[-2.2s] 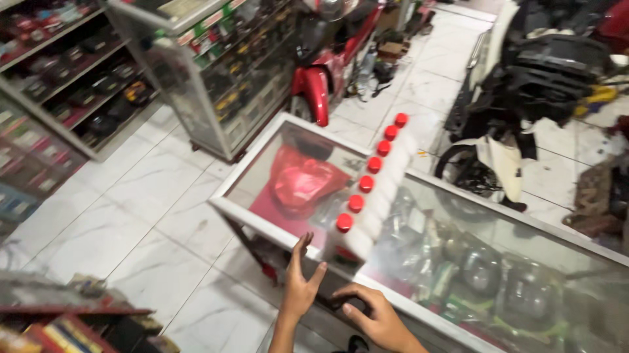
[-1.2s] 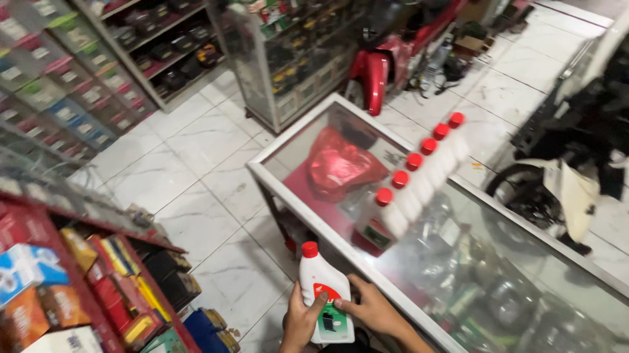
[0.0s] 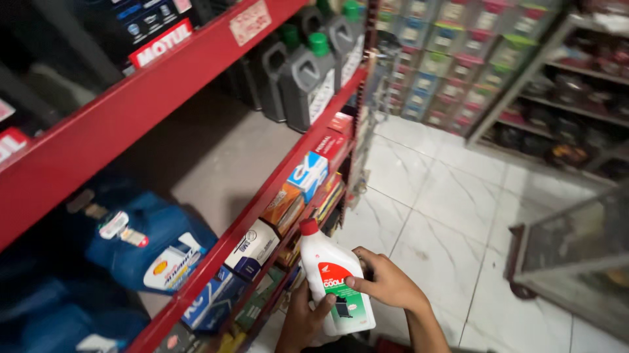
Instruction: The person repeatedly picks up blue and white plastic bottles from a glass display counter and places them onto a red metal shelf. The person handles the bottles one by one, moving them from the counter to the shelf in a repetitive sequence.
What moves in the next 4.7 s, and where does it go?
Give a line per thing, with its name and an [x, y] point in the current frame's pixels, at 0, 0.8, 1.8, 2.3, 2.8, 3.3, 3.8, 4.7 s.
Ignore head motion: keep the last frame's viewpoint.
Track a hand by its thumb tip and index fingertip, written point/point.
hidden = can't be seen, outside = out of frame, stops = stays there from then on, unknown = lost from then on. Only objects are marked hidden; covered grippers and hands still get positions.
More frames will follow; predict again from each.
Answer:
white coolant bottle with red cap: [336, 281] [283, 194] [171, 152] [174, 154] [179, 149] [184, 144] stops
left hand: [334, 296]/[329, 276] [268, 214]/[242, 180] [212, 160]/[168, 163] [216, 159]/[176, 157] [222, 164]/[184, 154] [250, 172]/[214, 152] [296, 178]/[286, 160] outside
right hand: [346, 282]/[347, 267] [286, 204]/[277, 162] [178, 147]/[160, 125] [184, 147]/[170, 127] [253, 161]/[240, 143] [335, 236]/[333, 223] [440, 327]/[442, 316] outside

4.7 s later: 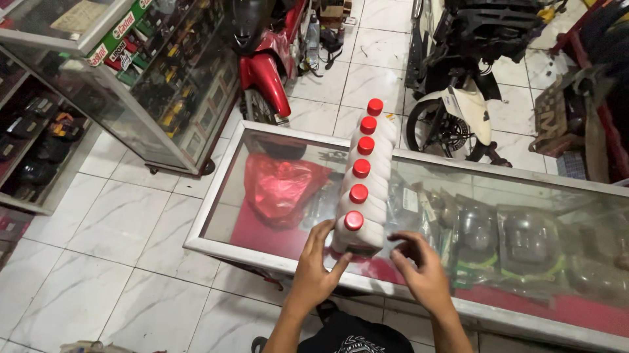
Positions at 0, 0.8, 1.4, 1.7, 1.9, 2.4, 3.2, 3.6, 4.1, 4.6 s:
white coolant bottle with red cap: [359, 235] [337, 269] [310, 290] [309, 293] [306, 309] [270, 328] outside outside outside outside
left hand: [350, 256]/[335, 221] [334, 274]/[325, 256] [293, 289]/[290, 263] [290, 300]/[286, 271] [282, 314]/[279, 279] [246, 343]/[241, 312] outside outside outside outside
right hand: [394, 255]/[394, 239] [342, 276]/[346, 237] [377, 303]/[338, 299] [388, 308]/[336, 331] [384, 272]/[328, 287] [298, 279]/[261, 291] outside outside outside outside

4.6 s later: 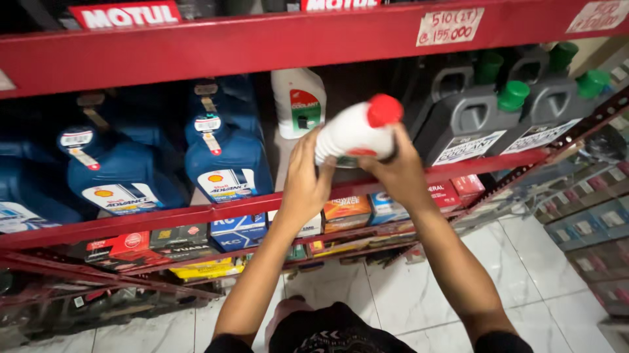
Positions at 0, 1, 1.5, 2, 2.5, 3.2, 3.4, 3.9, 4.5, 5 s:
white coolant bottle with red cap: [356, 135] [301, 119] [302, 119] [304, 119] [324, 132] stops
left hand: [332, 159]/[320, 128] [309, 145]/[276, 122] [311, 148]/[276, 121] [316, 150]/[281, 117] [338, 187]/[342, 161] [362, 264]/[374, 260] outside outside outside outside
right hand: [361, 162]/[374, 135] [312, 142]/[326, 97] [313, 139]/[328, 100] [315, 135]/[329, 110] [390, 225]/[392, 217] outside outside outside outside outside

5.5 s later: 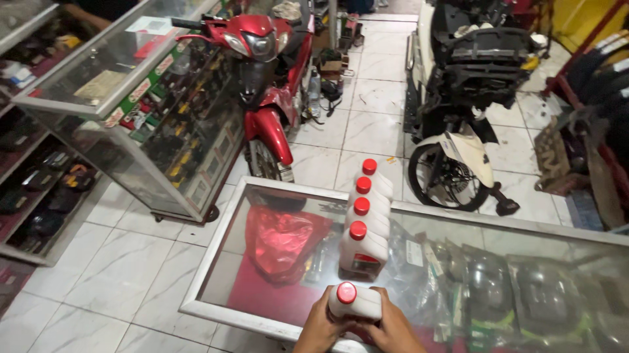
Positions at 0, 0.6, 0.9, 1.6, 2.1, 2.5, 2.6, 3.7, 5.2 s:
white coolant bottle with red cap: [355, 304] [294, 330] outside outside outside hidden hidden hidden outside
left hand: [360, 321]/[350, 294] [301, 345]/[280, 330] outside outside unknown
right hand: [360, 323]/[364, 293] [314, 339]/[305, 309] outside/[266, 346] outside outside unknown

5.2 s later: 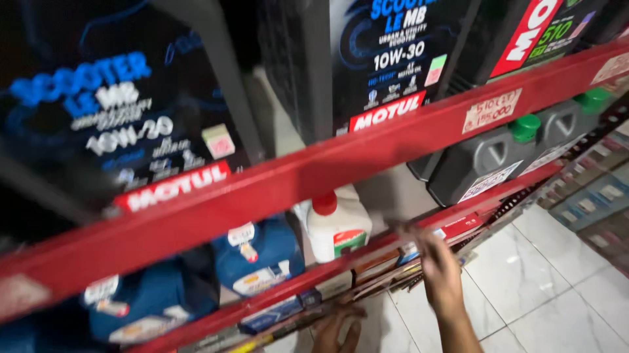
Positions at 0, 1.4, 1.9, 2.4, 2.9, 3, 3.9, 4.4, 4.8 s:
white coolant bottle with red cap: hidden outside outside outside outside outside [485, 338] [433, 177] [383, 156]
left hand: [354, 319]/[356, 309] outside outside outside outside outside outside/[473, 302] [369, 239]/[342, 228] [370, 231]/[344, 227]
right hand: [423, 260]/[416, 233] outside outside outside outside outside [472, 352]/[494, 314] [435, 197]/[458, 160] [390, 147]/[392, 125]

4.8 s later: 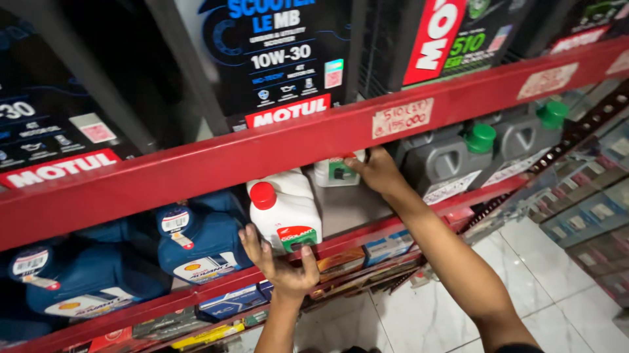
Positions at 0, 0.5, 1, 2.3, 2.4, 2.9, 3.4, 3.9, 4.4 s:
white coolant bottle with red cap: [338, 169] [335, 170] [333, 175] [389, 190] [389, 190] hidden hidden hidden hidden
left hand: [304, 247]/[266, 243] [303, 242]/[266, 236] [303, 244]/[266, 236] outside outside outside unknown
right hand: [346, 160]/[352, 137] [333, 146]/[338, 131] [323, 145]/[332, 127] outside outside outside outside outside outside

